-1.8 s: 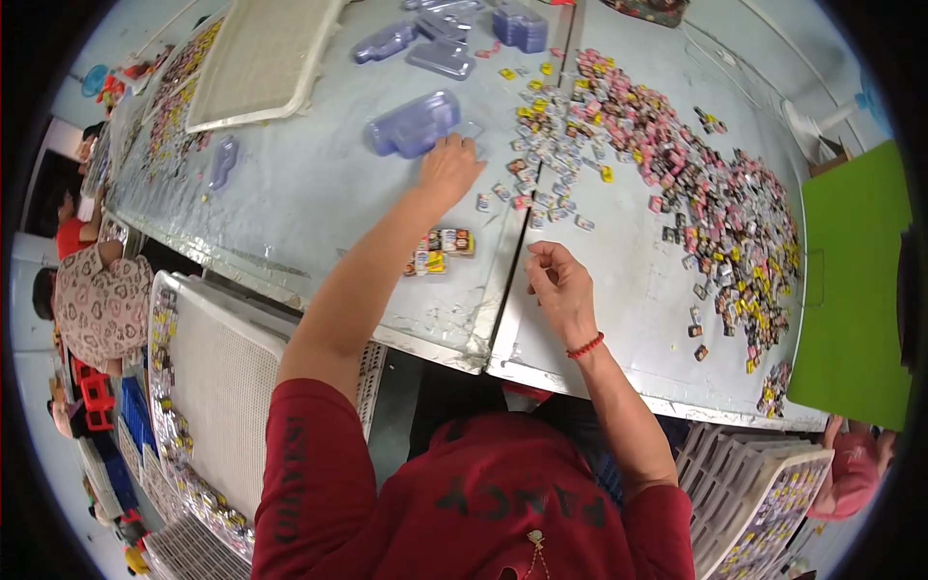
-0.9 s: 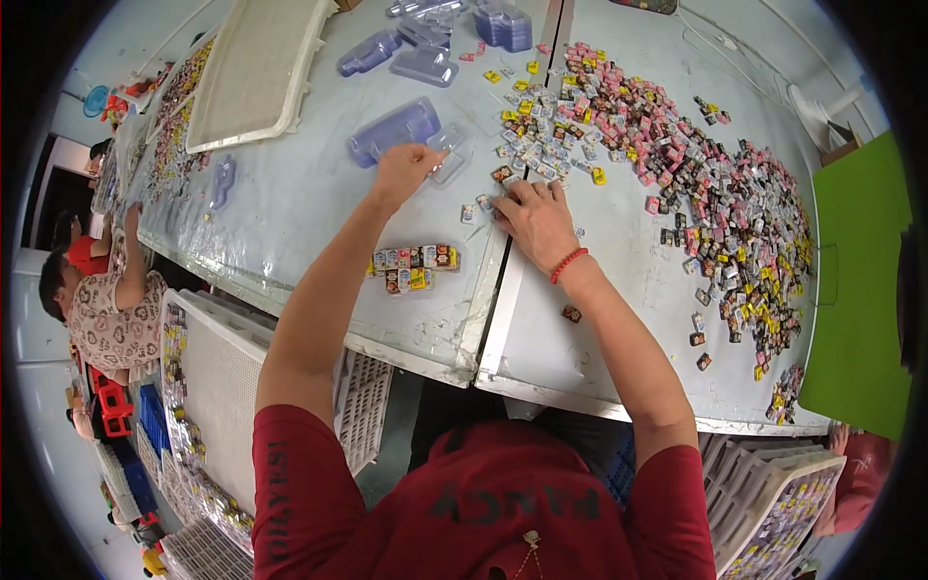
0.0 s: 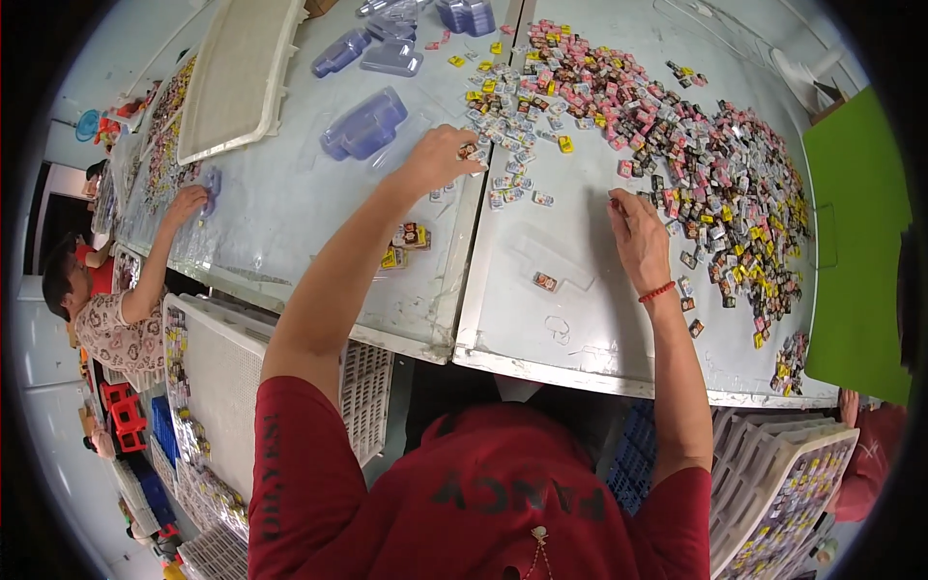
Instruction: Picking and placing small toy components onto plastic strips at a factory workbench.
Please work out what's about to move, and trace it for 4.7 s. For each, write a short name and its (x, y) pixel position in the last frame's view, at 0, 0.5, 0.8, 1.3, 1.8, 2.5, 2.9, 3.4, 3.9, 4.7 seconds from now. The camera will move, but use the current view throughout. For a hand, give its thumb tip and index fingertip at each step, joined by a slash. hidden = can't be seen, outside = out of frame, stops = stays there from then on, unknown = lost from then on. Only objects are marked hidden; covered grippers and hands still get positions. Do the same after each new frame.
clear plastic blister tray: (552, 262) (552, 262) (552, 262) (563, 265) (588, 290) (587, 293) (594, 289) (586, 297) (603, 300) (597, 299)
brown miniature packet: (468, 151) hidden hidden hidden (583, 269) (585, 280) (581, 280) stops
white and blue miniature packet: hidden hidden hidden hidden (569, 276) (595, 306) (595, 306) (596, 307) (597, 308) (610, 296)
left hand: (474, 168)/(475, 140) (481, 163)/(493, 144) (476, 161)/(486, 151) (542, 207)/(546, 196) (573, 257)/(573, 242) (574, 270)/(579, 258) (573, 287)/(586, 274) (570, 290)/(586, 271) (584, 293)/(596, 284) (573, 290)/(574, 278)
right hand: (613, 209)/(614, 196) (615, 219)/(613, 205) (625, 262)/(625, 247) (586, 286)/(583, 276) (609, 303)/(606, 291) (609, 304)/(608, 292) (613, 301)/(615, 288) (597, 292)/(601, 287) (598, 322)/(607, 307) (606, 304)/(621, 300)

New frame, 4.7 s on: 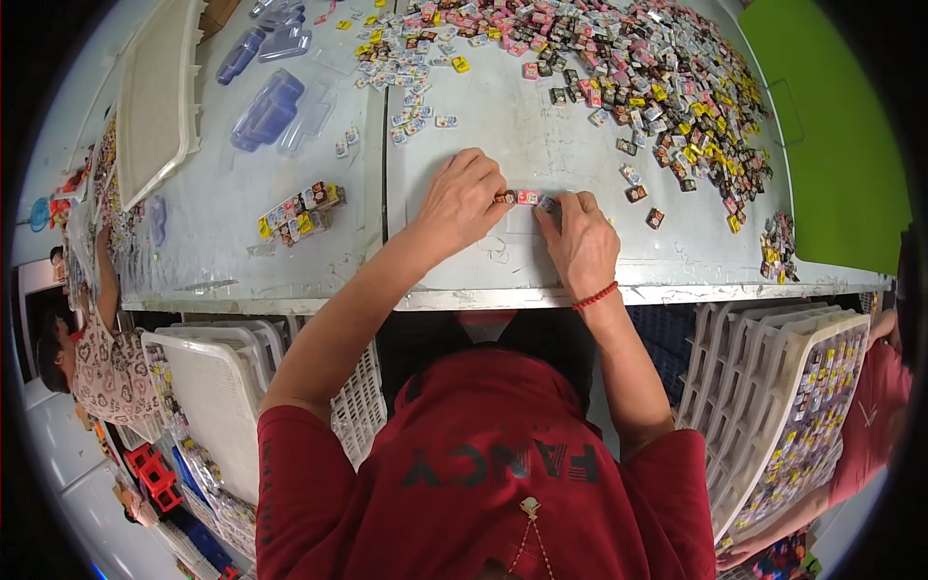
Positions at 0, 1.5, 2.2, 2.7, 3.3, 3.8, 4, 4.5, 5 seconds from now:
brown miniature packet: (508, 197) hidden (483, 213) (483, 213) hidden hidden hidden hidden hidden
white and blue miniature packet: (548, 204) hidden (521, 214) (521, 214) hidden hidden hidden hidden hidden
pink miniature packet: (528, 197) hidden (498, 214) (498, 214) hidden hidden hidden hidden hidden
pink miniature packet: (531, 70) (531, 70) (531, 70) (540, 124) (549, 205) (537, 199) stops
yellow miniature packet: hidden hidden hidden hidden (563, 172) (550, 207) (550, 196) (553, 203) (550, 203)
left hand: (503, 207)/(501, 194) (508, 209)/(512, 186) (547, 111)/(549, 99) (565, 100)/(570, 94) (548, 215)/(549, 199) (530, 210)/(531, 200) (527, 208)/(528, 201) (535, 239)/(546, 210) (521, 236)/(521, 180)
right hand: (543, 212)/(560, 205) (529, 215)/(535, 207) (602, 109)/(602, 97) (596, 98)/(593, 95) (567, 184)/(567, 159) (553, 211)/(555, 195) (554, 211)/(555, 195) (585, 166)/(583, 149) (591, 122)/(589, 108)

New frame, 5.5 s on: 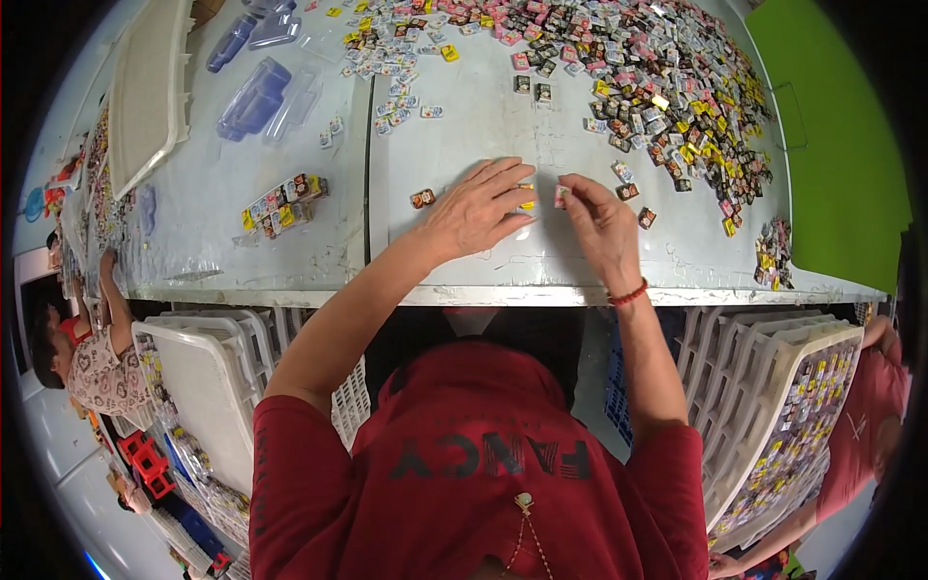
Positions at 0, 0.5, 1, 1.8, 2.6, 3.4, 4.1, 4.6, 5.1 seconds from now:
clear plastic blister tray: (522, 207) (518, 209) (516, 210) (507, 211) (505, 208) (509, 216) stops
pink miniature packet: (561, 196) (548, 196) (539, 189) hidden hidden (533, 197) (529, 199) (526, 200) hidden
left hand: (524, 226)/(531, 196) (525, 206)/(528, 187) (521, 206)/(521, 192) (514, 205)/(512, 194) stops
right hand: (568, 197)/(563, 182) (550, 199)/(552, 189) (539, 198)/(545, 188) (538, 194)/(539, 190) (536, 192)/(536, 189) (549, 199)/(551, 186) (532, 210)/(530, 192) (540, 212)/(538, 196) (534, 210)/(532, 189)

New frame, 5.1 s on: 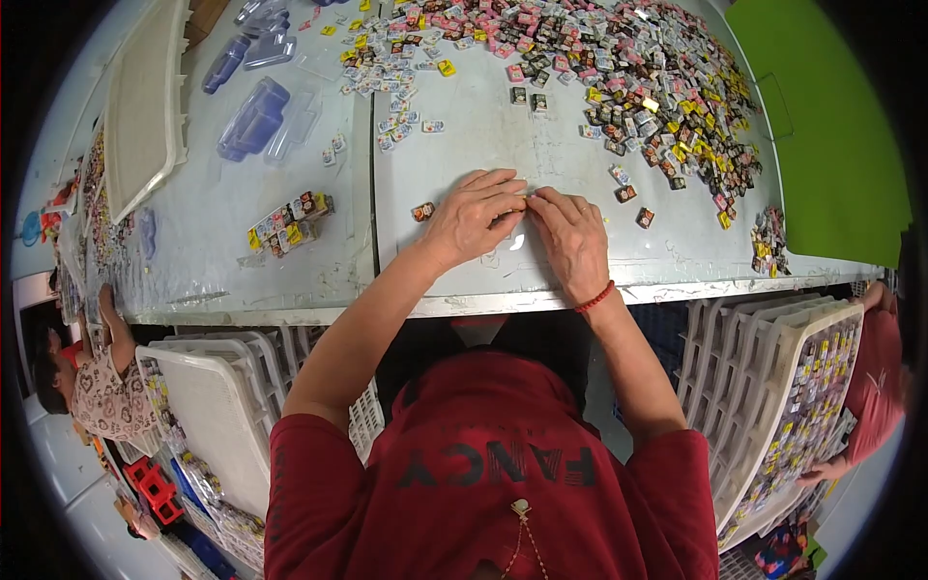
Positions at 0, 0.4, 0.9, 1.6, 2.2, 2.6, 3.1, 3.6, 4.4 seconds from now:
clear plastic blister tray: (509, 226) (509, 227) (510, 225) (494, 213) stops
black miniature packet: (518, 94) (518, 94) (518, 94) (519, 97) (526, 119) (609, 191) (617, 192) (537, 134) hidden
brown miniature packet: (625, 193) (625, 193) (625, 193) (625, 193) (625, 193) (625, 193) (628, 198) (554, 133) hidden
left hand: (517, 216)/(517, 205) (516, 217)/(517, 206) (519, 226)/(522, 203) (516, 122)/(517, 101) (527, 136)/(528, 122) (598, 203)/(607, 189) (608, 204)/(624, 190) (538, 145)/(540, 132) (494, 240)/(500, 226)
right hand: (537, 217)/(535, 197) (537, 217)/(538, 199) (538, 219)/(539, 202) (582, 210)/(582, 191) (655, 240)/(661, 222) (641, 233)/(653, 211) (642, 228)/(651, 208) (625, 168)/(623, 155) (521, 229)/(520, 215)

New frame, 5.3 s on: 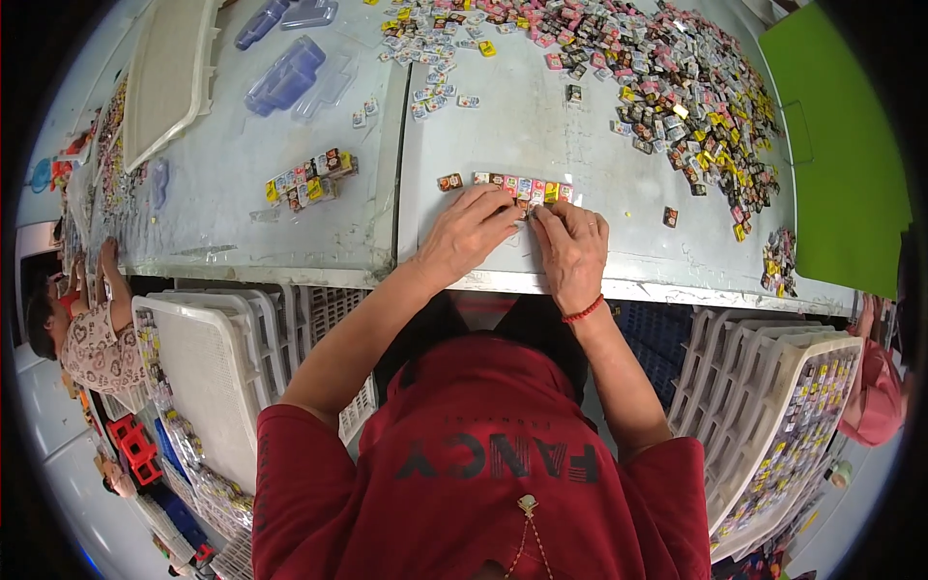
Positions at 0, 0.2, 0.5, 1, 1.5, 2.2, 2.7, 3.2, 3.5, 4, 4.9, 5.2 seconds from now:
white and blue miniature packet: (536, 204) (536, 201) hidden hidden hidden (540, 219) (539, 219) (565, 209) (537, 218) (537, 208) (527, 211) hidden
left hand: (505, 227)/(517, 210) (511, 229)/(520, 210) (512, 229)/(520, 211) (511, 229)/(517, 214) (509, 229)/(516, 214) (524, 220)/(526, 201) (523, 227)/(526, 206) (504, 195)/(503, 168) (519, 231)/(530, 191) (520, 239)/(531, 190) (460, 185)/(457, 162) (509, 204)/(516, 175)
right hand: (540, 221)/(542, 204) (540, 221)/(542, 203) (545, 211)/(545, 190) (544, 208)/(547, 194) (540, 207)/(543, 199) (556, 210)/(560, 205) (549, 231)/(554, 213) (563, 223)/(573, 197) (542, 229)/(543, 204) (542, 229)/(539, 209) (560, 214)/(565, 187) (540, 230)/(534, 206)

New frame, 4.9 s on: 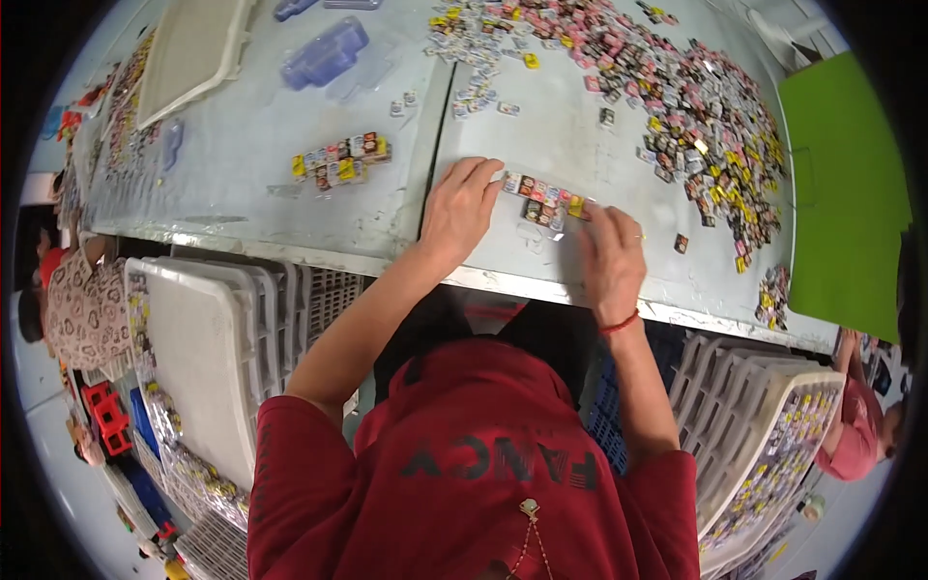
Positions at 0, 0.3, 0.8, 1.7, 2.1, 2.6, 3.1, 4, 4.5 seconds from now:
clear plastic blister tray: (544, 202) (555, 206) (558, 205) (559, 207) (559, 209) (558, 210) (556, 206) (358, 141) (342, 156)
brown miniature packet: (526, 186) hidden hidden hidden hidden hidden (533, 186) (338, 136) (335, 150)
white and blue miniature packet: (551, 196) hidden hidden hidden hidden hidden (556, 196) (370, 128) (366, 142)
white miniature packet: (512, 181) hidden hidden hidden hidden hidden hidden (323, 141) (320, 155)
pink miniature packet: (539, 191) hidden hidden hidden hidden hidden (545, 191) (350, 132) (346, 147)
pink miniature packet: (564, 200) (566, 198) (570, 195) hidden hidden hidden (571, 202) (371, 126) (361, 140)
yellow miniature packet: (576, 206) (579, 203) (580, 204) (583, 205) (583, 205) (582, 207) (581, 208) (387, 123) (377, 137)
pink miniature packet: (593, 206) (591, 206) hidden hidden hidden hidden (593, 213) (399, 118) hidden
black miniature packet: (532, 210) hidden hidden hidden hidden hidden (537, 211) (358, 153) (355, 164)
brown miniature packet: (545, 216) (547, 216) (549, 216) (552, 217) (551, 217) (550, 217) (550, 217) (367, 149) (361, 162)
white and blue miniature packet: (557, 222) hidden hidden hidden (558, 226) (558, 225) (561, 221) (385, 146) (378, 160)
left hand: (496, 187)/(497, 165) (538, 214)/(550, 186) (541, 217)/(552, 187) (539, 215)/(555, 187) (542, 216)/(555, 189) (542, 216)/(555, 188) (522, 193)/(528, 166) (315, 141)/(309, 126) (319, 152)/(313, 135)
right hand: (586, 230)/(595, 205) (565, 242)/(563, 219) (569, 227)/(576, 205) (565, 224)/(570, 215) (568, 216)/(572, 210) (570, 218)/(580, 208) (610, 221)/(618, 207) (426, 114)/(429, 103) (411, 168)/(363, 108)

